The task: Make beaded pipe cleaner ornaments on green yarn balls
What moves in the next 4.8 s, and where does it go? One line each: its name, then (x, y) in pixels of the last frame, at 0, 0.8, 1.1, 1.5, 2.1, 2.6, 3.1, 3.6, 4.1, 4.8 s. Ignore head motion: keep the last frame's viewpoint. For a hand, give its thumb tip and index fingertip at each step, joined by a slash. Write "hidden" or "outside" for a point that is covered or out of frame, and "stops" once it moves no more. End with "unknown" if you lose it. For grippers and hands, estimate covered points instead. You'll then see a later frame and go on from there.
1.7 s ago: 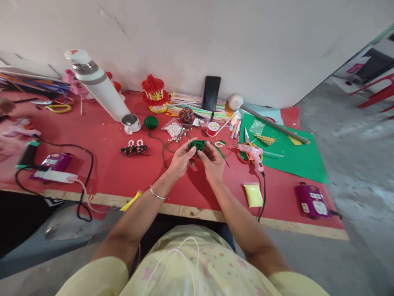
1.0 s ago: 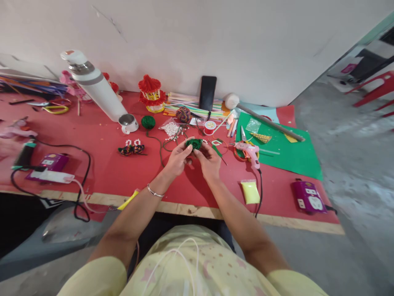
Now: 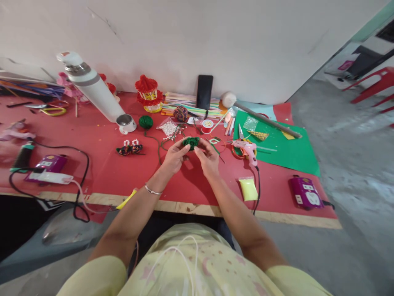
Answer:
green crocheted yarn piece: (191, 143) (193, 143) (193, 143) (193, 142) (195, 144) (185, 146) (189, 159) (189, 165) stops
white bead ring on red thread: hidden hidden hidden hidden hidden (201, 141) (201, 147) (195, 155) (179, 142) (180, 143)
left hand: (190, 146)/(190, 138) (191, 147)/(187, 141) (192, 148)/(188, 141) (190, 146)/(186, 140) (192, 148)/(189, 140) (181, 147)/(184, 138) (187, 158)/(193, 155) (195, 153)/(197, 151) (182, 141)/(180, 141) (176, 141)/(179, 138)
right hand: (196, 147)/(198, 140) (196, 147)/(198, 142) (197, 147)/(198, 143) (195, 147)/(199, 140) (195, 148)/(198, 141) (211, 140)/(208, 139) (203, 145)/(203, 147) (194, 148)/(194, 151) (204, 140)/(203, 141) (196, 135)/(197, 139)

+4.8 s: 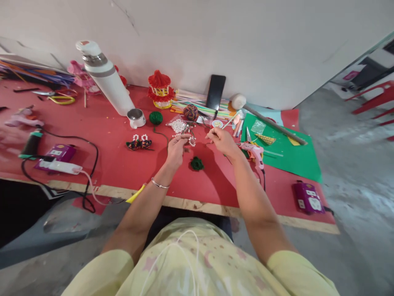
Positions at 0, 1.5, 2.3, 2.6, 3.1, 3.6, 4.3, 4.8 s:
white bead ring on red thread: (192, 141) (197, 143) (194, 145) (195, 149) (197, 151) (197, 148) stops
left hand: (189, 139)/(191, 136) (195, 145)/(198, 140) (192, 145)/(193, 149) (192, 149)/(192, 151) (196, 150)/(194, 152) (195, 148)/(193, 148) (189, 144)/(188, 144) (190, 145)/(191, 143)
right hand: (208, 135)/(208, 138) (196, 142)/(196, 145) (199, 145)/(197, 146) (200, 146)/(198, 147) (202, 146)/(200, 148) (202, 146)/(200, 148) (198, 149)/(197, 145) (199, 146)/(196, 147)

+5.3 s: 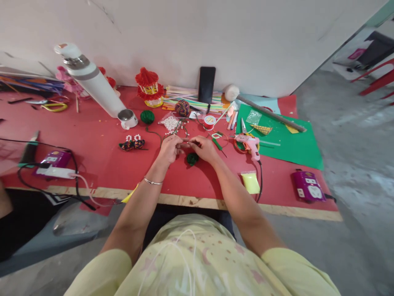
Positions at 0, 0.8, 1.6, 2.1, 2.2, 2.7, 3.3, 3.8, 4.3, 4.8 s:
left hand: (183, 141)/(180, 141) (185, 146)/(182, 146) (185, 142)/(181, 144) (191, 142)/(186, 142) (192, 144)/(187, 142) (189, 140)/(188, 142) (191, 139)/(188, 143) (190, 142)/(184, 143) (190, 143)/(187, 142) (189, 141)/(189, 141)
right hand: (190, 143)/(188, 144) (195, 145)/(191, 145) (194, 138)/(192, 139) (192, 141)/(188, 142) (191, 140)/(187, 141) (190, 138)/(186, 136) (192, 140)/(191, 143) (193, 142)/(193, 146) (193, 141)/(192, 138) (193, 141)/(193, 139)

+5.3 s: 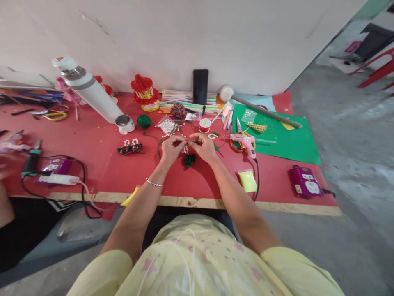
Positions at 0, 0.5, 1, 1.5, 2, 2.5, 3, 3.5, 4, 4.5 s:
white bead ring on red thread: (185, 149) (186, 143) (183, 147) (178, 148) (180, 148) (178, 148) (177, 145) (176, 148) stops
pink hot glue gun: (247, 141) (247, 141) (247, 141) (247, 140) (277, 143) (273, 146) stops
red and yellow handled scissors: (240, 132) (240, 132) (240, 132) (240, 132) (240, 132) (237, 135) (241, 146) (196, 161) stops
right hand: (188, 143)/(190, 138) (195, 141)/(195, 140) (188, 141)/(189, 141) (230, 144)/(230, 137) (274, 155)/(277, 156) (238, 144)/(243, 134) (228, 149)/(229, 144) (196, 150)/(195, 162) (192, 150)/(199, 162) (195, 150)/(194, 159)

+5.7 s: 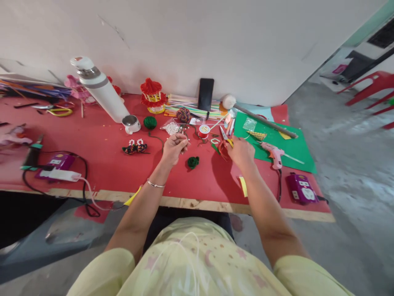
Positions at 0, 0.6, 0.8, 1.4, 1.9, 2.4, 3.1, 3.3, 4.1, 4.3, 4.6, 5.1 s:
white bead ring on red thread: (185, 148) (187, 155) (188, 154) (188, 153) (190, 156) (190, 156) (190, 155) (191, 155) (190, 152) stops
left hand: (188, 140)/(184, 138) (196, 149)/(194, 148) (195, 146)/(192, 148) (194, 146)/(192, 145) (196, 149)/(194, 150) (196, 148)/(194, 149) (194, 147)/(193, 147) (193, 146)/(193, 147) (191, 143)/(189, 144) stops
right hand: (225, 144)/(228, 139) (195, 147)/(191, 142) (196, 148)/(192, 145) (197, 145)/(197, 139) (194, 143)/(192, 135) (194, 146)/(192, 146) (195, 144)/(193, 145) (194, 144)/(193, 145) (194, 145)/(193, 147) (193, 147)/(191, 148) (192, 149)/(190, 149) (191, 150)/(189, 146)

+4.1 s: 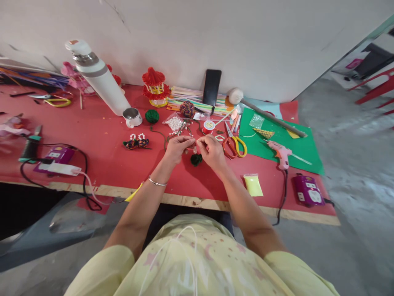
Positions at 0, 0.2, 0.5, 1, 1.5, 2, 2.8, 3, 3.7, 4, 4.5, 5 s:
left hand: (196, 140)/(193, 141) (195, 139)/(192, 140) (195, 141)/(192, 141) (195, 142)/(191, 141) (198, 141)/(194, 140) (197, 141)/(194, 139) (198, 141)/(196, 140) (197, 140)/(193, 139) (200, 142)/(197, 144) (202, 145)/(200, 148) (197, 141)/(194, 143) (202, 144)/(197, 146)

